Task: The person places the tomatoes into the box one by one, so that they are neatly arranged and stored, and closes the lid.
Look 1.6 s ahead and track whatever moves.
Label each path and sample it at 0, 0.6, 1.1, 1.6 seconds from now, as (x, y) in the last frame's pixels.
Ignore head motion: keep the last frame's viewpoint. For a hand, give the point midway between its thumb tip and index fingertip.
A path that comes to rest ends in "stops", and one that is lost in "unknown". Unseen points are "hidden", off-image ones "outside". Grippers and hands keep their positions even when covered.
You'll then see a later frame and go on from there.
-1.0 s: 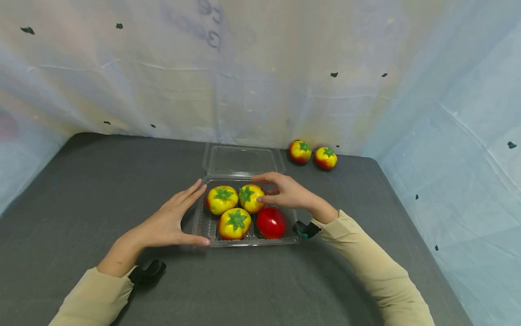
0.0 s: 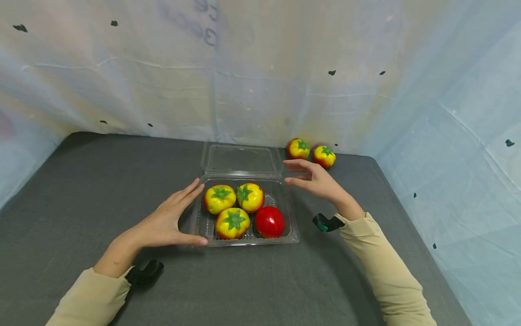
right hand: (283, 173) (291, 170) (299, 160) (303, 155)

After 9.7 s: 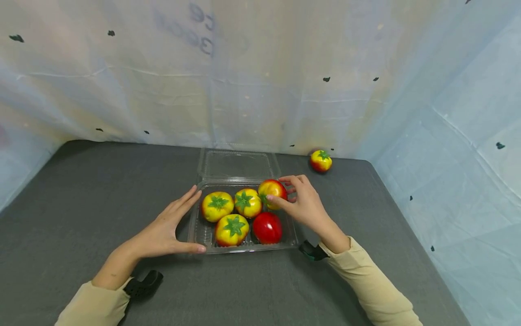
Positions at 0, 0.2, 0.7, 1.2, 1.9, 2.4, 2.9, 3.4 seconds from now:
right hand: (271, 191) (273, 191) (271, 190) (273, 192) (296, 175) (315, 160) (327, 159) (327, 158)

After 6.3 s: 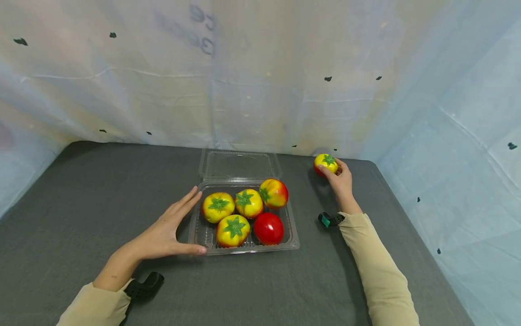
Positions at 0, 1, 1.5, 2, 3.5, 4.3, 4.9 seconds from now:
yellow-red tomato with green stem: (326, 165) (323, 168) (322, 169) (317, 169) (305, 173) (293, 177) (278, 183)
right hand: (326, 162) (324, 166) (322, 165) (318, 166) (304, 170) (291, 176) (277, 182)

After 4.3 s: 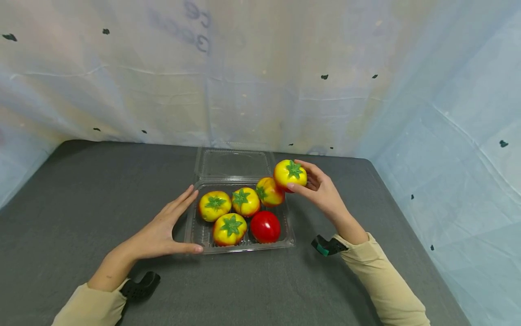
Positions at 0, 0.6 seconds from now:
yellow-red tomato with green stem: (290, 176) (275, 182)
right hand: (288, 174) (273, 180)

